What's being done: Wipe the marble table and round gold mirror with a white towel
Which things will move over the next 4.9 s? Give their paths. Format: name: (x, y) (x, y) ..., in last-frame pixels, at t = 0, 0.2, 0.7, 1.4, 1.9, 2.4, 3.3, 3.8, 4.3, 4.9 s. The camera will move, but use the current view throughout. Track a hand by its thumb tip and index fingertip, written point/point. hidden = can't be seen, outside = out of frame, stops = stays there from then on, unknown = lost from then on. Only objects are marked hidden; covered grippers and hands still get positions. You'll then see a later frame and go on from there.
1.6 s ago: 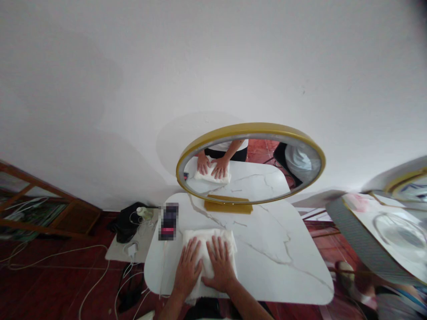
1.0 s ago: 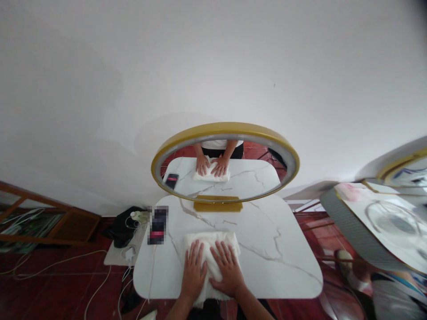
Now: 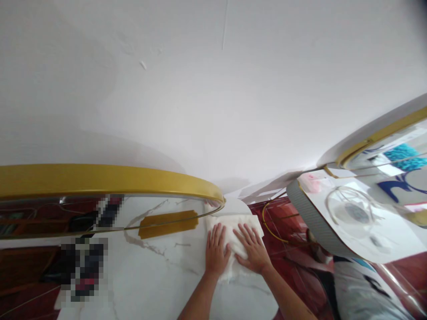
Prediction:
white towel: (234, 242) (235, 226) (230, 217) (239, 241) (235, 280) (181, 295) (164, 274) (164, 263) (164, 264) (155, 280)
left hand: (228, 244)/(226, 228) (226, 231)/(224, 216) (224, 219)/(222, 205) (232, 244)/(232, 227) (225, 283)/(228, 263) (167, 303)/(172, 282) (152, 283)/(155, 263) (153, 270)/(155, 251) (154, 271)/(155, 251) (144, 288)/(145, 268)
right hand: (238, 252)/(236, 231) (237, 238)/(233, 218) unknown

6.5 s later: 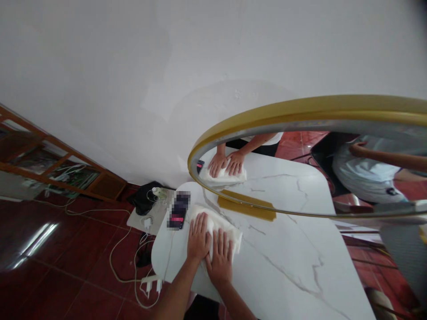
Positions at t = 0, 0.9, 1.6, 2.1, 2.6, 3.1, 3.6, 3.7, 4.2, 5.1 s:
white towel: (213, 233) (213, 210) (217, 233) (232, 246) (249, 252) (298, 249) (274, 235) (276, 234) (279, 232) (267, 239)
left hand: (206, 232)/(207, 216) (204, 211)/(206, 197) (209, 233)/(211, 218) (226, 255)/(225, 236) (230, 242)/(242, 233) (232, 225)/(237, 212) (228, 221)/(234, 208) stops
right hand: (207, 252)/(212, 234) (206, 228)/(210, 213) (216, 250)/(219, 233) unknown

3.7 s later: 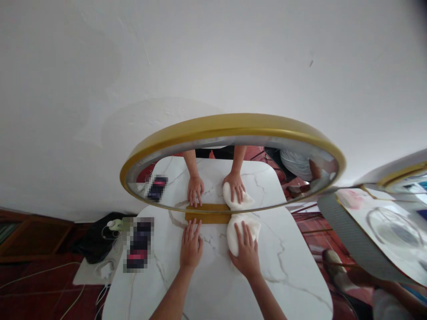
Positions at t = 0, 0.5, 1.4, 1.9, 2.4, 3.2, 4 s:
white towel: (242, 236) (244, 234) (235, 245) (217, 240) (243, 238) (242, 237) (247, 238)
right hand: (236, 248)/(237, 225) (237, 239)/(241, 218) (231, 258)/(230, 235) (212, 257)/(210, 234) (233, 247)/(236, 229) (234, 246)/(236, 227) (239, 246)/(241, 227)

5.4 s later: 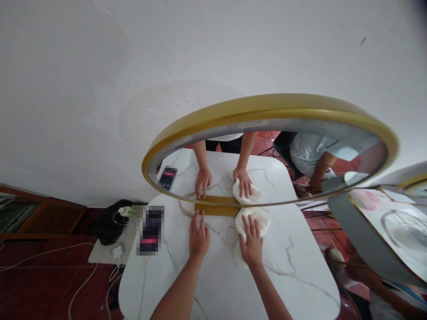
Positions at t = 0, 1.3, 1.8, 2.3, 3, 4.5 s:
white towel: (251, 228) (234, 231) (204, 232) (196, 229) (192, 223) (214, 232)
left hand: (203, 227)/(203, 211) (204, 227)/(203, 212) (196, 226)/(199, 215) (208, 227)/(209, 213) (202, 225)/(205, 210) (226, 231)/(228, 216)
right hand: (244, 234)/(245, 218) (225, 240)/(229, 222) (205, 239)/(203, 224) (231, 232)/(234, 217) stops

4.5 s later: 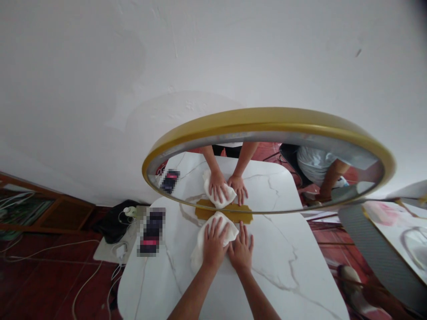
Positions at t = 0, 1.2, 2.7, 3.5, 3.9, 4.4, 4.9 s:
white towel: (213, 237) (190, 234) (200, 260) (299, 265) outside (331, 168) (378, 178)
left hand: (226, 238)/(228, 222) (201, 232)/(203, 218) (210, 263)/(214, 245) (230, 249)/(232, 216) (217, 119)/(222, 119) (213, 124)/(218, 125) (216, 113)/(219, 117)
right hand: (231, 240)/(234, 226) (232, 239)/(235, 223) (232, 239)/(235, 224) (310, 268)/(323, 237) unknown

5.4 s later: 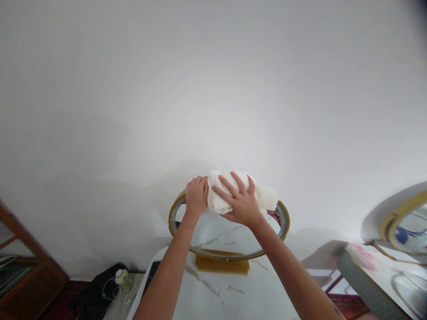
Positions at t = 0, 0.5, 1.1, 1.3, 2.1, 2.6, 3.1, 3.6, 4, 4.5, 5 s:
white towel: (237, 193) (261, 198) (241, 193) (240, 194) (244, 195) (249, 207) (240, 207) (255, 208) (244, 208) (251, 209) (250, 211)
right hand: (219, 210)/(214, 188) (247, 208)/(251, 189) (222, 207)/(219, 187) (222, 206)/(217, 188) (225, 207)/(223, 190) (237, 217)/(231, 203) (227, 217)/(217, 204) (246, 216)/(242, 202) (232, 215)/(226, 201) (242, 217)/(240, 202) (237, 216)/(239, 202)

